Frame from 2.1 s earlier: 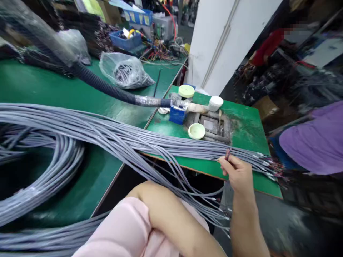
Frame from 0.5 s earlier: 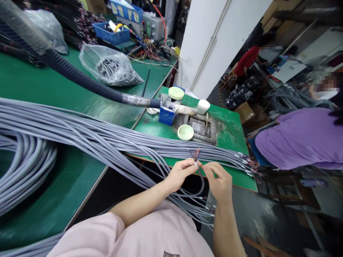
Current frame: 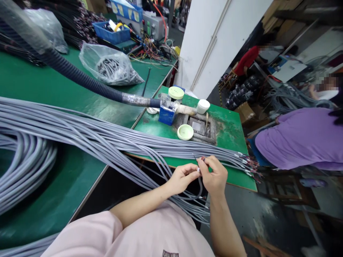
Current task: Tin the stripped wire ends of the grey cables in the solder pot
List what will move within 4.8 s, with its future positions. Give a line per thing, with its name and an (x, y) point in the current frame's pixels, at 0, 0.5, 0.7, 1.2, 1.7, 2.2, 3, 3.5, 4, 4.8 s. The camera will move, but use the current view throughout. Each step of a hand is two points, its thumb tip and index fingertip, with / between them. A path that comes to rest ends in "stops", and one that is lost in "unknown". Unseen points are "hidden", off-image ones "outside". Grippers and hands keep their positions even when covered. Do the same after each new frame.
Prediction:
grey cable with stripped end: (201, 188) (201, 190) (202, 189) (197, 187) (225, 177) (221, 143) (212, 141) (230, 127) (223, 126) (206, 191)
left hand: (202, 173)/(202, 173) (199, 170)/(198, 171) (200, 171)/(198, 171) (190, 158)/(191, 159) (183, 152)/(183, 149) (177, 153)/(176, 147) (177, 155)/(176, 147) (172, 148)/(174, 143) (172, 148)/(174, 143) (199, 160)/(201, 169)
right hand: (200, 160)/(199, 168) (209, 160)/(207, 163) (198, 160)/(198, 164) (201, 169)/(193, 163) (206, 150)/(202, 143) (197, 125)/(193, 126) (192, 122)/(190, 124) (210, 110)/(208, 114) (207, 111)/(204, 116) (200, 182)/(195, 176)

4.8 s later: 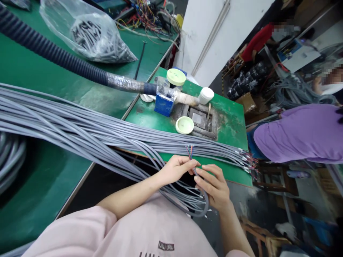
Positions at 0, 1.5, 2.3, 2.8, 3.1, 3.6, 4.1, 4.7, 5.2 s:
grey cable with stripped end: (206, 198) (204, 213) (220, 217) (234, 160) (234, 160) (234, 160) hidden hidden hidden
grey cable with stripped end: hidden hidden hidden hidden (232, 186) (203, 197) stops
left hand: (200, 162)/(200, 170) (199, 170)/(194, 183) (194, 168)/(196, 163) (196, 166)/(193, 165) (196, 181)/(193, 182) (209, 180)/(204, 179) (206, 169)/(199, 166) (200, 164)/(195, 167) (202, 164)/(199, 166)
right hand: (199, 184)/(195, 180) (196, 196)/(195, 191) (229, 204)/(225, 196) (203, 185)/(197, 180) (254, 186)/(245, 177) (202, 192)/(195, 191) (200, 192)/(193, 192) stops

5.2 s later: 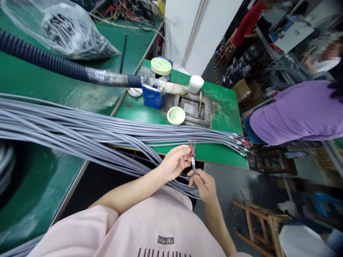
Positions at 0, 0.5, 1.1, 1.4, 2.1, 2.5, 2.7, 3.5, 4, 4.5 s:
grey cable with stripped end: (195, 180) (202, 183) (194, 175) (188, 167) (197, 153) (202, 149) (208, 136) (207, 137) (207, 137) (193, 170)
left hand: (193, 149)/(191, 152) (196, 157)/(193, 157) (195, 155)/(189, 156) (182, 142)/(182, 146) (179, 146)/(182, 146) (178, 146)/(181, 146) (179, 146)/(182, 147) (180, 146)/(182, 148) (179, 146)/(182, 147) (184, 137)/(183, 132)
right hand: (194, 175)/(188, 176) (197, 168)/(194, 159) (196, 155)/(192, 156) (184, 137)/(184, 143) (175, 113)/(179, 119) (186, 107)/(188, 113) (196, 105)/(198, 110) (194, 107)/(195, 111) (195, 106)/(198, 112) (187, 131)/(193, 143)

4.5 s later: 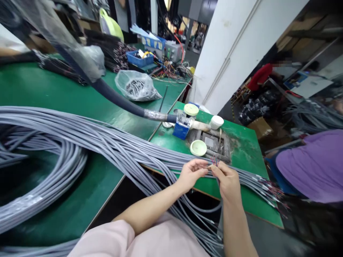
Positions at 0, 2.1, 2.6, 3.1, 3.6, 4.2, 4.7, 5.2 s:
grey cable with stripped end: (217, 208) hidden hidden (208, 219) (217, 217) (218, 218) (219, 216) (208, 210)

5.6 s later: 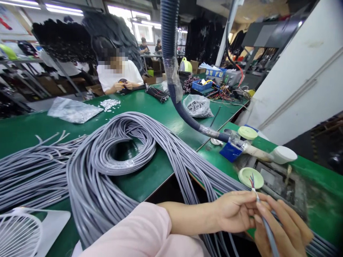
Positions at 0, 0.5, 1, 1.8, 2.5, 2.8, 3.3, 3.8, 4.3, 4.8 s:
grey cable with stripped end: (271, 237) (320, 242) outside (319, 215) (310, 211) (310, 210) (341, 212) (327, 206) (314, 201) outside
left hand: (257, 193)/(267, 200) (254, 201)/(255, 199) (243, 196)/(244, 196) (243, 194)/(242, 194) (243, 195)/(242, 194) (243, 195)/(242, 195) (243, 195)/(242, 195) (243, 195)/(243, 195) (244, 195)/(243, 194) (246, 195)/(245, 197)

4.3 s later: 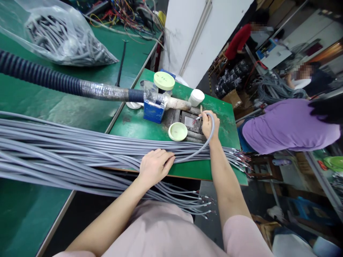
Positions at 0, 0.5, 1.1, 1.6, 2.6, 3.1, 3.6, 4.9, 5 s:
grey cable with stripped end: (213, 128) (230, 149) (205, 223) (208, 231) (203, 221) (217, 226) (232, 168) hidden hidden
grey cable with stripped end: hidden hidden hidden hidden hidden hidden (184, 194) (248, 198) (245, 196)
left hand: (174, 157)/(174, 155) (174, 159)/(175, 158) (196, 185)/(193, 193) (201, 191)/(196, 200) (197, 184)/(195, 183) (192, 178)/(191, 171) (184, 168)/(184, 163) (198, 182)/(198, 180) (196, 180)/(197, 178)
right hand: (204, 113)/(200, 115) (215, 134)/(208, 128) (194, 208)/(186, 208) (202, 212)/(193, 211) (200, 206)/(191, 203) (217, 210)/(214, 204) (204, 198)/(201, 193) (260, 190)/(253, 182) (247, 192)/(250, 183)

